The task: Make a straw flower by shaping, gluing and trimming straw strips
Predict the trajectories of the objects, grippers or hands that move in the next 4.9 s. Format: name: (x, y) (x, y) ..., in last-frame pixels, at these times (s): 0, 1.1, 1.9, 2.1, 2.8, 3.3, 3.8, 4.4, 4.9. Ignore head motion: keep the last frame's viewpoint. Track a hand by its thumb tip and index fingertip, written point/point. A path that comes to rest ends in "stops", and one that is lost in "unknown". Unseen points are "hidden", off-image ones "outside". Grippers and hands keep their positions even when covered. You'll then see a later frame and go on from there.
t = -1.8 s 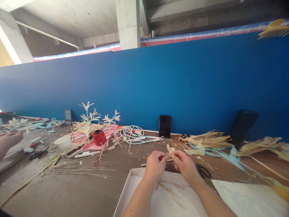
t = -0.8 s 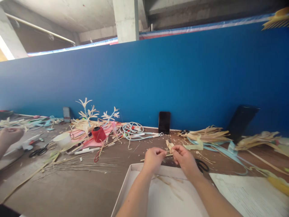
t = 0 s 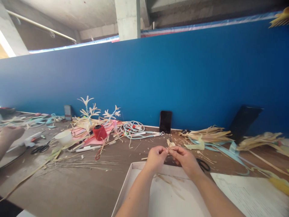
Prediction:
left hand: (168, 150)/(168, 155) (167, 150)/(167, 155) (166, 149)/(165, 154) (167, 149)/(167, 154) (166, 151)/(166, 156) (167, 151)/(166, 157) (166, 151)/(166, 156) (163, 148)/(166, 150) (168, 146)/(170, 148)
right hand: (170, 149)/(169, 150) (175, 147)/(173, 149) (175, 146)/(171, 143) (171, 150)/(170, 143) (172, 148)/(172, 142) (175, 145)/(171, 146) (176, 144)/(173, 144) (171, 151)/(169, 145) (177, 144)/(174, 144)

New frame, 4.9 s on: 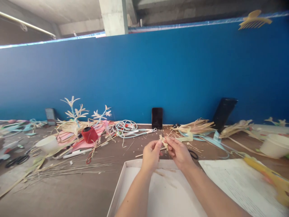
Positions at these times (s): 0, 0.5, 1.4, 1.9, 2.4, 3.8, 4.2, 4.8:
thin straw flower stem: (164, 142) (167, 145) (168, 145) (168, 146) (167, 147) (168, 143) (171, 142) (170, 142)
left hand: (159, 141)/(162, 143) (166, 147)/(166, 151) (164, 148)/(164, 150) (163, 148)/(166, 148) (167, 150)/(170, 154) (158, 147)/(160, 147) (153, 154)/(154, 156) (147, 170)/(151, 173)
right hand: (167, 138)/(165, 138) (168, 138)/(168, 141) (169, 138)/(169, 139) (169, 138)/(169, 140) (168, 138)/(168, 142) (168, 139)/(169, 141) (172, 138)/(173, 139) (171, 138)/(171, 140)

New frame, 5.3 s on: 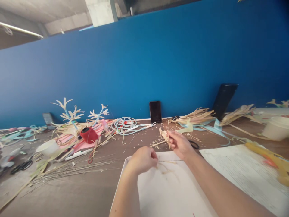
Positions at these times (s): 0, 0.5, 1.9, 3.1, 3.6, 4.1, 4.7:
thin straw flower stem: (168, 136) (160, 140) (161, 140) (162, 139) stops
narrow straw strip: (161, 161) (159, 149) (163, 149) (160, 149) (160, 148) stops
left hand: (154, 163)/(156, 162) (158, 149)/(158, 149) (162, 142)/(160, 144) (162, 142)/(160, 144) (162, 143)/(161, 144) (162, 142)/(162, 143) (164, 142)/(163, 142)
right hand: (169, 132)/(169, 134) (160, 141)/(159, 142) (162, 137)/(161, 140) (163, 136)/(161, 137) stops

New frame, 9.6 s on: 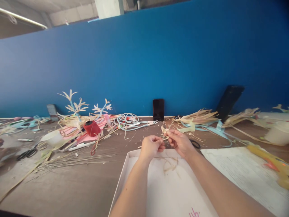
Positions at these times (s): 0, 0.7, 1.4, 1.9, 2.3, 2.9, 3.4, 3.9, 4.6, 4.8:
right hand: (167, 132)/(167, 134) (166, 132)/(167, 134) (162, 136)/(162, 138) (162, 136)/(163, 138) (165, 133)/(164, 136) (165, 133)/(165, 137) (167, 132)/(165, 136) (168, 131)/(168, 134) stops

